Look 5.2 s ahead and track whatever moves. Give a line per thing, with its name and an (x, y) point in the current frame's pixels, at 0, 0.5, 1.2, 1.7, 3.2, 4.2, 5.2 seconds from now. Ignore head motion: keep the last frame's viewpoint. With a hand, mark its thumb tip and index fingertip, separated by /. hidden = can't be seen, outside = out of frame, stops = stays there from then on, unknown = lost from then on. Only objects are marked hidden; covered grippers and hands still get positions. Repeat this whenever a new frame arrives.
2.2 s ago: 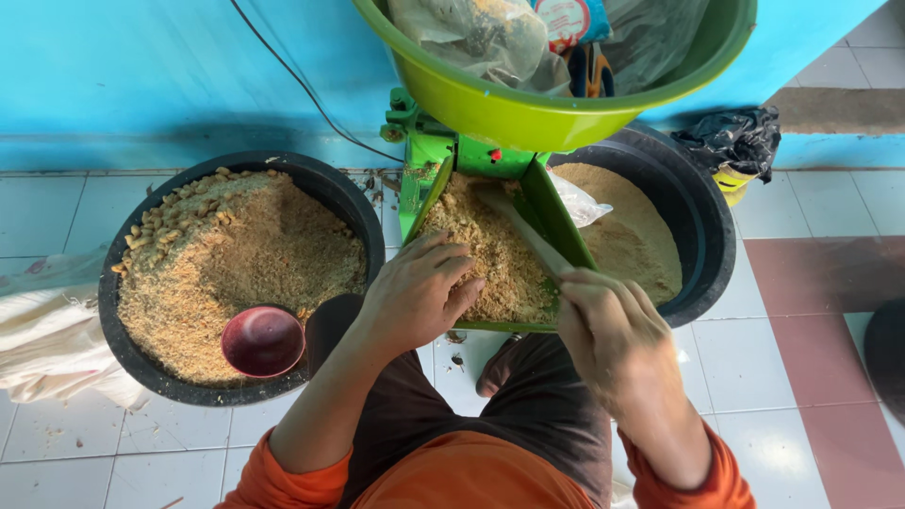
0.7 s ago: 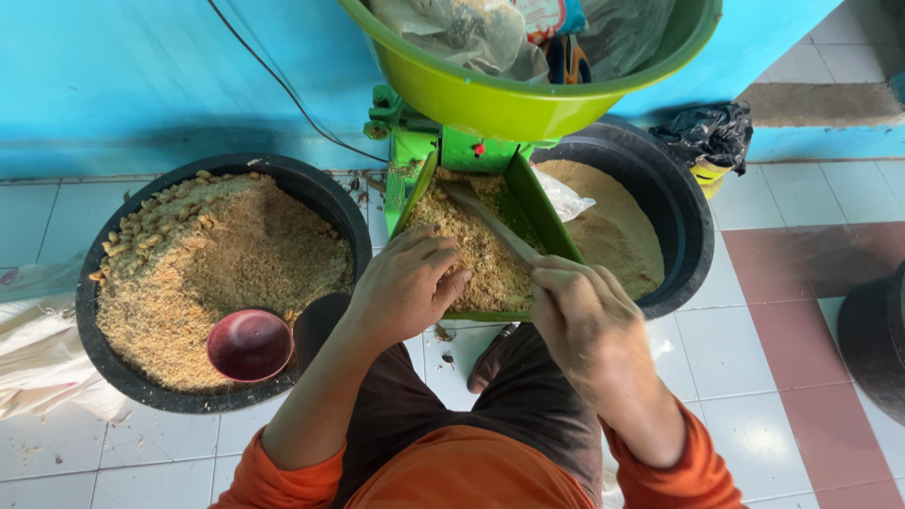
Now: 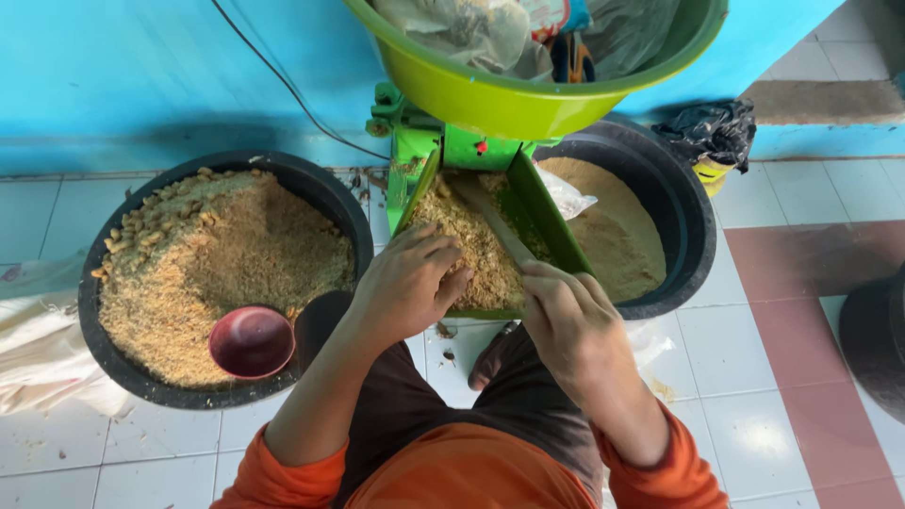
long wooden spatula: (503, 232) (608, 272) (573, 264) (578, 262) (573, 261) (588, 268) (513, 224)
left hand: (465, 274)/(456, 256) (490, 300)/(497, 280) (429, 206)/(424, 223) (444, 210)/(450, 217) (443, 220)/(463, 223) (460, 225)/(477, 225) (451, 267)/(450, 249)
right hand: (523, 288)/(526, 276) (727, 348)/(731, 326) (622, 334)/(638, 321) (623, 330)/(641, 321) (633, 338)/(646, 329) (646, 340)/(659, 320) (524, 278)/(535, 266)

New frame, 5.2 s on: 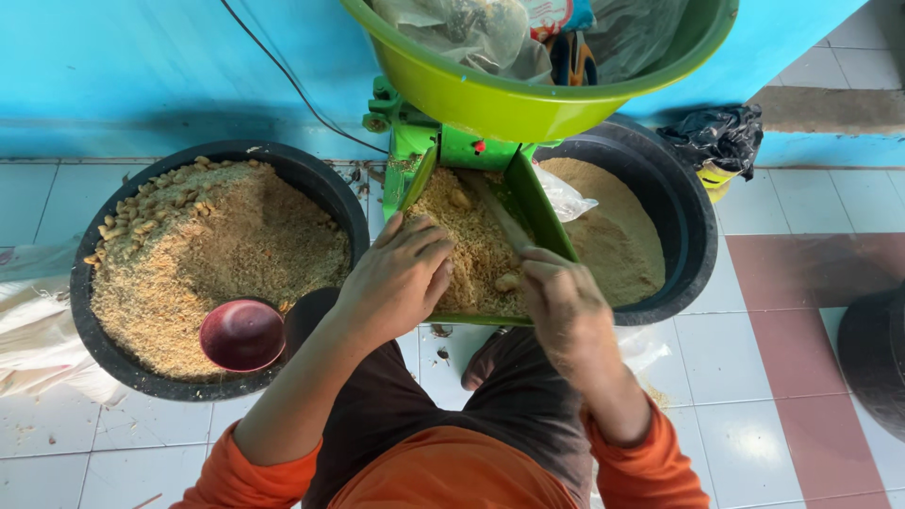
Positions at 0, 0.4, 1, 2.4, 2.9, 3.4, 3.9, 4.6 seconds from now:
long wooden spatula: (509, 226) (519, 246) (505, 234) (591, 277) (555, 257) (594, 283) (522, 229) (505, 224)
left hand: (445, 267)/(446, 249) (439, 261)/(441, 242) (387, 214)/(389, 203) (391, 257)/(400, 247) (403, 270)/(406, 266) (418, 253)/(412, 248) (271, 280)/(261, 282) (254, 367)/(247, 341)
right hand: (519, 281)/(530, 270) (564, 309)/(576, 300) (527, 299)/(539, 289) (671, 349)/(689, 342) (604, 318)/(620, 313) (670, 353)/(694, 357) (555, 303)/(557, 287) (525, 290)/(530, 276)

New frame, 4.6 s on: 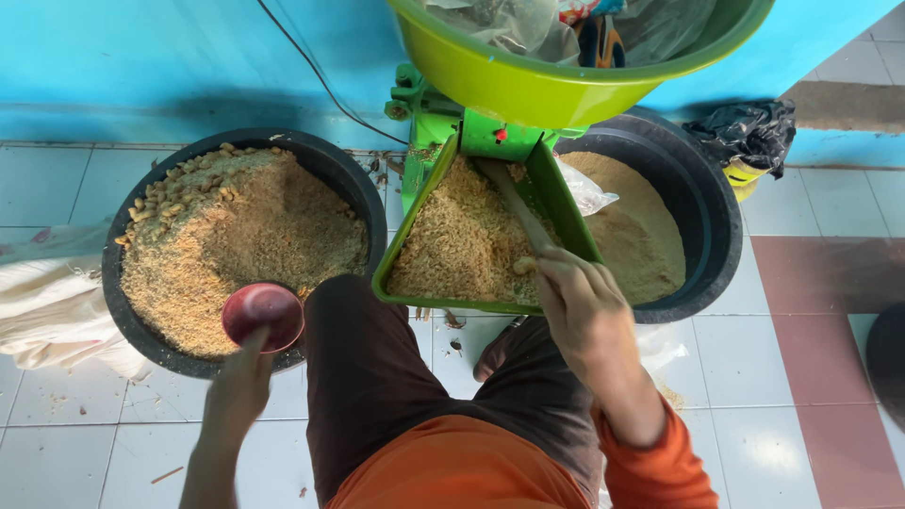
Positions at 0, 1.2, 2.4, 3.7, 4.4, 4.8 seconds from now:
long wooden spatula: (525, 215) (553, 238) (651, 308) (522, 211) (560, 228) (669, 323)
left hand: (273, 349)/(266, 323) (465, 240)/(461, 223) (464, 245)/(460, 237) (463, 247)/(461, 230) (465, 245)/(462, 236) (498, 265)/(495, 250)
right hand: (543, 282)/(548, 268) (585, 307)/(600, 302) (728, 378)/(754, 353) (530, 269)/(538, 256) (612, 293)/(623, 283) (771, 394)/(809, 388)

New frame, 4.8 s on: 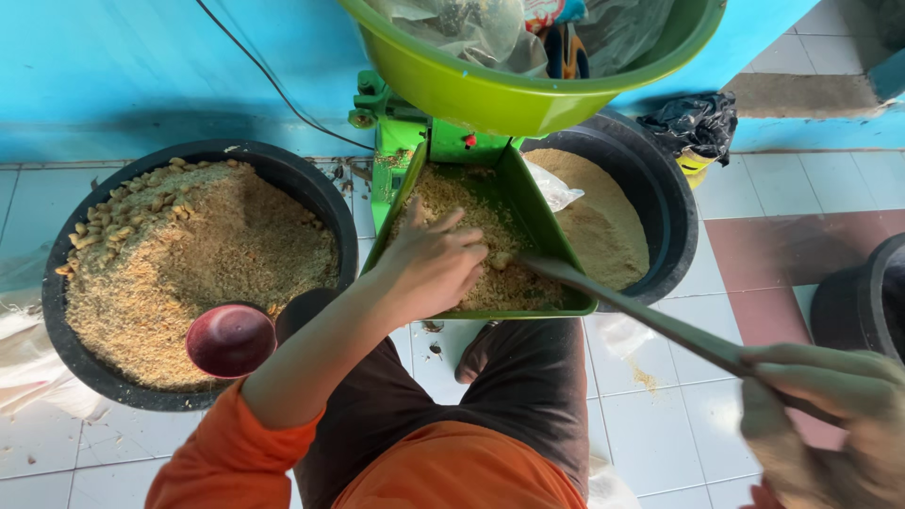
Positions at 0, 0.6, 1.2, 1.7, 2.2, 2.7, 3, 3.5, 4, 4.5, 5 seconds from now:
long wooden spatula: (643, 315) (526, 224) (516, 226) (596, 273) (515, 236) (496, 215) (501, 239) (617, 275) (562, 253) (502, 225) (609, 266)
left hand: (473, 268)/(469, 253) (487, 263)/(475, 251) (458, 251)/(453, 238) (452, 257)/(448, 244) (454, 258)/(450, 240) (452, 257)/(451, 229) (455, 252)/(451, 232) (454, 258)/(454, 240) (460, 262)/(446, 243) (452, 294)/(408, 280) (456, 272)/(425, 259)
right hand: (742, 376)/(775, 368) (559, 286)/(567, 276) (546, 280)/(555, 268) (674, 350)/(697, 338) (545, 305)/(553, 294) (506, 272)/(508, 256) (540, 300)/(550, 290) (703, 351)/(740, 338) (606, 302)/(633, 294) (535, 283)/(544, 270) (703, 328)/(719, 317)

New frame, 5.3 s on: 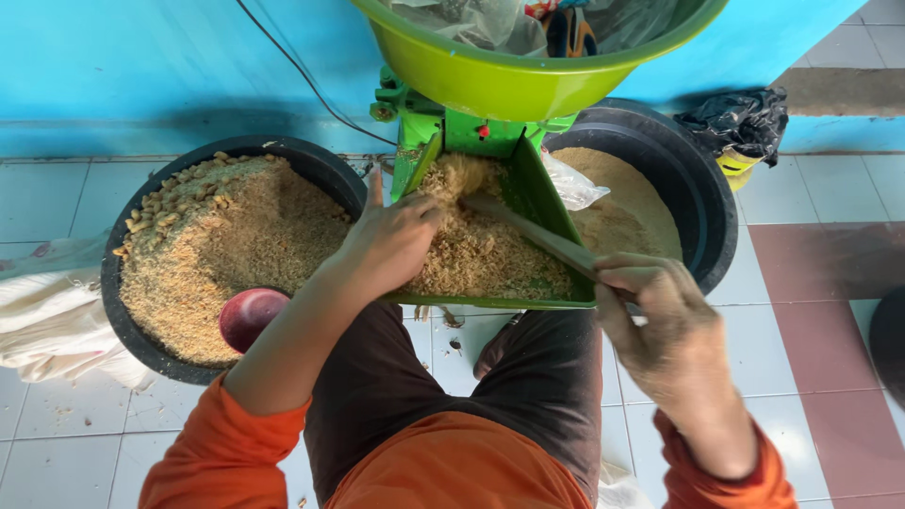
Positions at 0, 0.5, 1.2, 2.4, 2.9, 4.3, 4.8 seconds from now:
long wooden spatula: (544, 238) (523, 231) (515, 217) (565, 239) (536, 238) (525, 218) (538, 220)
left hand: (415, 230)/(431, 215) (424, 231)/(442, 222) (426, 222)/(441, 210) (435, 213)/(446, 211) (435, 203)/(440, 187) (440, 236)/(437, 218) (441, 236)/(437, 219)
right hand: (597, 291)/(613, 282) (562, 297)/(573, 289) (546, 288)/(553, 279) (616, 307)/(627, 297) (582, 314)/(593, 303) (568, 286)/(569, 273) (571, 281)/(576, 268)

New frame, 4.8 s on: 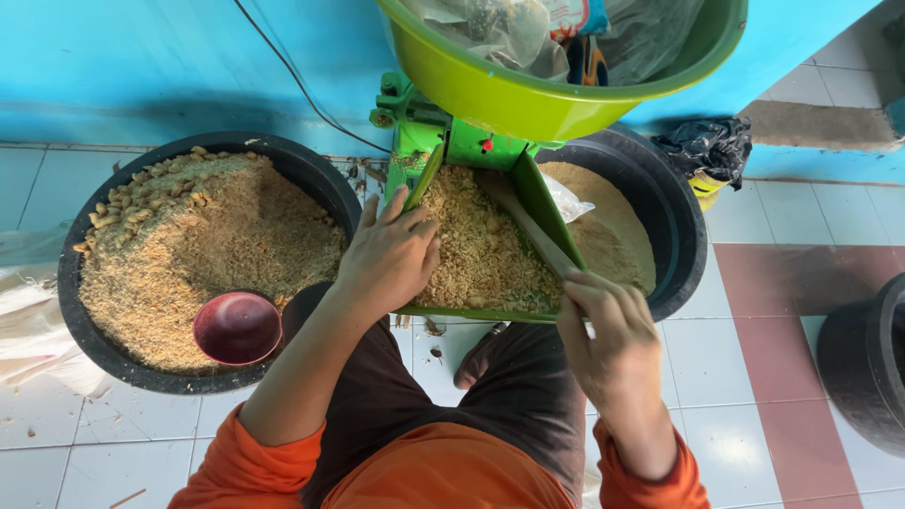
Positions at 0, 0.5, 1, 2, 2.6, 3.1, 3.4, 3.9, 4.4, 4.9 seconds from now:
long wooden spatula: (534, 235) (579, 243) (578, 242) (601, 292) (588, 264) (559, 244) (548, 233) (523, 216) (586, 239) (568, 212)
left hand: (433, 246)/(428, 228) (434, 245)/(432, 227) (436, 240)/(432, 231) (408, 259)/(414, 244) (419, 227)/(428, 233) (414, 256)/(415, 252) (422, 254)/(421, 245) (429, 251)/(428, 237) (436, 254)/(427, 239) (425, 240)/(415, 243)
right hand: (565, 295)/(570, 284) (653, 306)/(668, 304) (648, 301)/(664, 294) (695, 365)/(709, 342) (659, 316)/(687, 311) (595, 288)/(623, 279) (586, 276)/(615, 268) (563, 272)/(579, 266) (707, 291)/(717, 296) (677, 269)/(686, 264)

